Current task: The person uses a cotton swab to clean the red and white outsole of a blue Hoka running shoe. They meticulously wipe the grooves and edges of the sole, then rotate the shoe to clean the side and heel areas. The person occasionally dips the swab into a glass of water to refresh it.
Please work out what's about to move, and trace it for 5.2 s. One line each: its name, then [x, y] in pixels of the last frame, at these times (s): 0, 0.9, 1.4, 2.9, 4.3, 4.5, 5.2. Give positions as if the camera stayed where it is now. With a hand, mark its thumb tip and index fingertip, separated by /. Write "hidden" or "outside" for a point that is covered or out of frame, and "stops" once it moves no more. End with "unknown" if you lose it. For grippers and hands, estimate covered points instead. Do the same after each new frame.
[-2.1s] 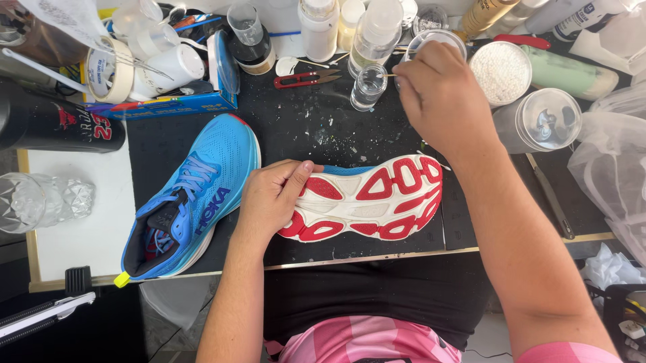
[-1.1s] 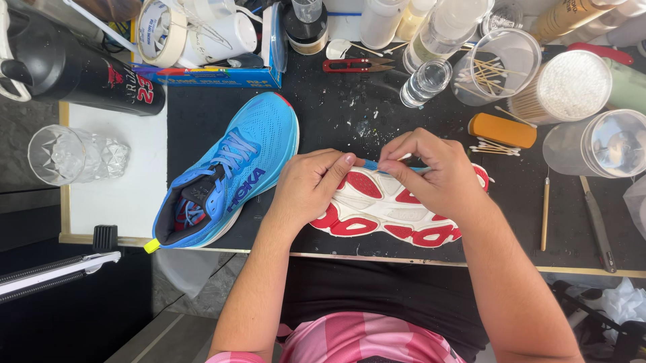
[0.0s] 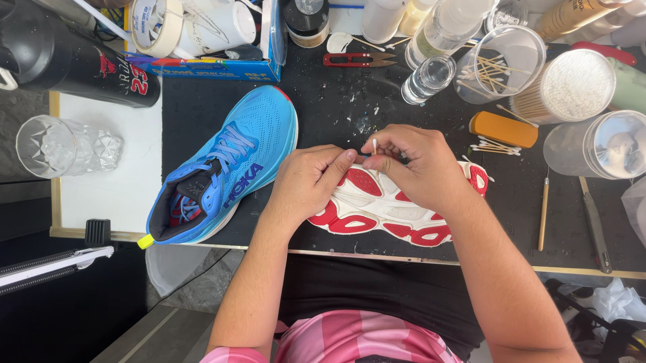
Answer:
wooden cotton swab: [374, 151] [371, 170] [392, 155] [474, 74] [343, 148] [350, 144] [349, 160]
left hand: [354, 154]/[353, 165] [354, 152]/[349, 170] [355, 153]/[361, 161] [354, 150]/[359, 162] [332, 140]/[343, 163] [331, 139]/[342, 161] [335, 135]/[345, 162]
right hand: [364, 164]/[371, 151] [367, 183]/[372, 173] [379, 160]/[389, 159] [467, 69]/[469, 67] [339, 156]/[335, 137] [342, 148]/[340, 134] [347, 161]/[350, 153]

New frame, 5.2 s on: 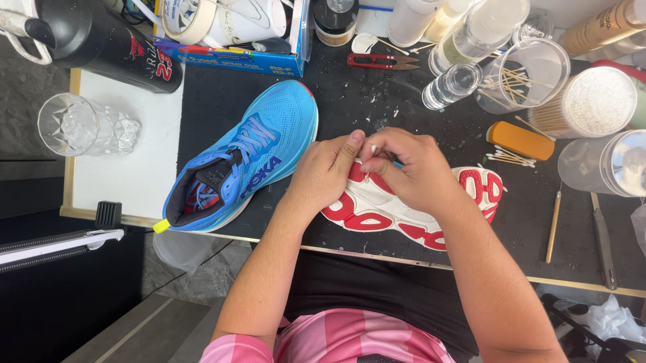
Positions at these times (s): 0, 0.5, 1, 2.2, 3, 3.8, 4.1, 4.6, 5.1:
wooden cotton swab: [370, 158] [373, 147] [365, 161] [374, 151] [382, 150] [508, 97] [481, 63] hidden hidden
left hand: [359, 132]/[363, 160] [359, 130]/[363, 157] [358, 126]/[367, 144] [359, 126]/[369, 145] [350, 143]/[366, 150] [355, 237]/[330, 148] [355, 238]/[332, 151] [355, 236]/[330, 147] [354, 236]/[328, 140]
right hand: [369, 160]/[372, 152] [364, 151]/[371, 144] [363, 164]/[365, 158] [366, 157]/[372, 151] [374, 151]/[380, 138] [515, 111]/[509, 96] [493, 85]/[481, 52] [472, 93]/[453, 71] [479, 115]/[477, 114]

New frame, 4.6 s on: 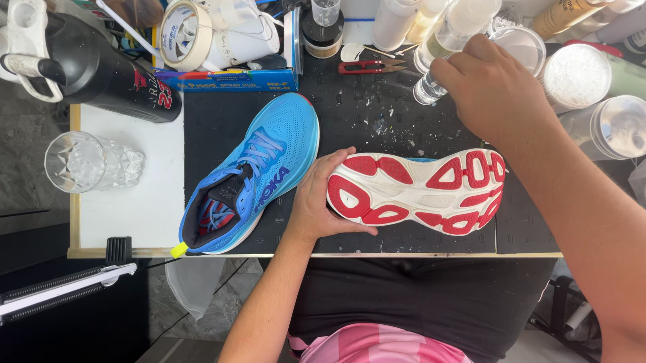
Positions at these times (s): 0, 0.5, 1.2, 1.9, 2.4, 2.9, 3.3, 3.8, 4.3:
wooden cotton swab: hidden hidden [376, 209] [376, 204] [380, 196] [379, 193] [370, 199] [404, 184] [428, 144]
right hand: [463, 90]/[444, 73] [479, 103]/[477, 102] [369, 213]/[364, 203] [368, 207]/[366, 198] [371, 200]/[368, 191] [370, 200]/[368, 189] [360, 198]/[358, 192] [396, 189]/[392, 180] [369, 195]/[357, 180]

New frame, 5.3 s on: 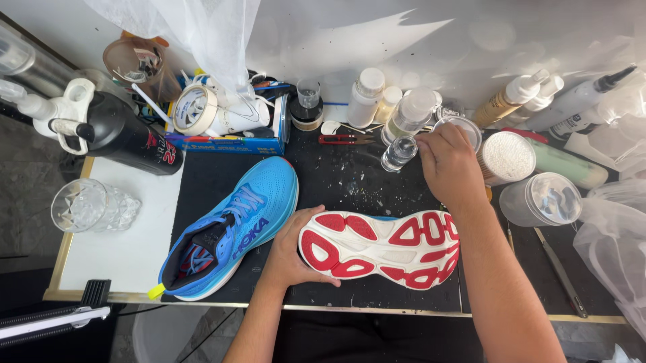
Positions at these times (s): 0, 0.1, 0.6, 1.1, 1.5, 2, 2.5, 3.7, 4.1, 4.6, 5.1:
blue running shoe with red and white sole: [381, 249] [381, 248] [380, 240] [378, 240] [379, 241] [378, 242] [372, 245] [380, 221] [373, 222] [382, 217] [377, 223]
wooden cotton swab: [420, 141] [418, 144] [357, 196] [347, 195] [341, 196] [341, 201] [399, 190] [489, 232] [492, 240] [489, 233] [485, 235]
left hand: [341, 287]/[322, 210] [342, 285]/[321, 208] [340, 276]/[313, 202] [341, 280]/[315, 202] [339, 280]/[316, 204] [340, 281]/[315, 203] [335, 246]/[318, 205] [359, 258]/[338, 235] [350, 240]/[324, 216] [346, 226]/[328, 204] [349, 225]/[331, 204]
right hand: [420, 146]/[419, 139] [419, 146]/[416, 138] [367, 190]/[359, 186] [359, 195]/[342, 194] [340, 200]/[334, 200] [342, 193]/[337, 188] [405, 178]/[408, 174] [480, 241]/[482, 235] [487, 242]/[501, 240] [488, 241]/[492, 238] [483, 242]/[487, 240]

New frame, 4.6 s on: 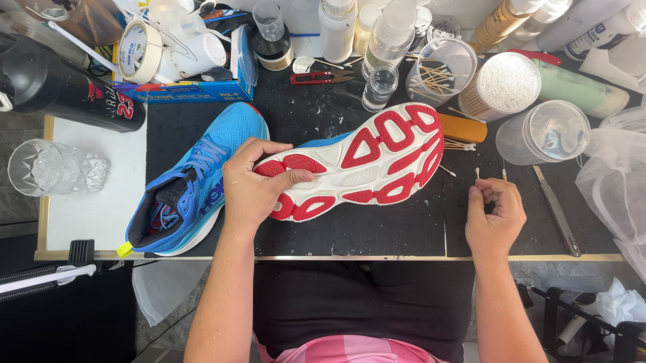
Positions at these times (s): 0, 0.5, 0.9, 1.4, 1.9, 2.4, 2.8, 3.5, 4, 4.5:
blue running shoe with red and white sole: [351, 164] [344, 172] [345, 177] [347, 176] [344, 175] [338, 177] [338, 177] [335, 176] stops
wooden cotton swab: [445, 169] [445, 169] [445, 169] [445, 169] [437, 165] [471, 130] [412, 64] [402, 66] [403, 66] [406, 72]
left hand: [311, 176]/[291, 153] [314, 174]/[293, 152] [316, 177]/[297, 152] [317, 170]/[319, 152] [313, 159]/[315, 148] [311, 158]/[316, 149] [310, 157]/[314, 148] [309, 156]/[314, 146] [309, 156]/[313, 145] [302, 152]/[309, 146]
right hand: [475, 187]/[480, 184] [470, 189]/[475, 186] [474, 190]/[477, 187] [488, 107]/[512, 93] [433, 177]/[441, 164] [471, 142]/[483, 111] [421, 56]/[429, 48] [404, 67]/[406, 59] [404, 66]/[409, 60] [424, 77]/[435, 72]

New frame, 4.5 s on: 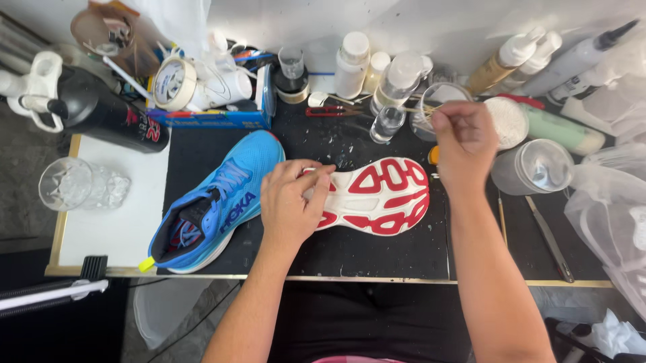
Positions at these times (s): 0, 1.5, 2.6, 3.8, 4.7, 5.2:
blue running shoe with red and white sole: [353, 196] [352, 198] [355, 196] [353, 194] [357, 190] [362, 182]
wooden cotton swab: [422, 111] [346, 199] [407, 117] [352, 192] [433, 205] [463, 220]
left hand: [327, 176]/[332, 170] [334, 242]/[332, 168] [336, 234]/[334, 166] [335, 235]/[335, 164] [339, 232]/[335, 161] [339, 228]/[330, 156]
right hand: [437, 116]/[447, 113] [354, 207]/[352, 200] [410, 119]/[412, 115] [358, 192]/[354, 186] [425, 204]/[427, 201] [474, 225]/[462, 226]

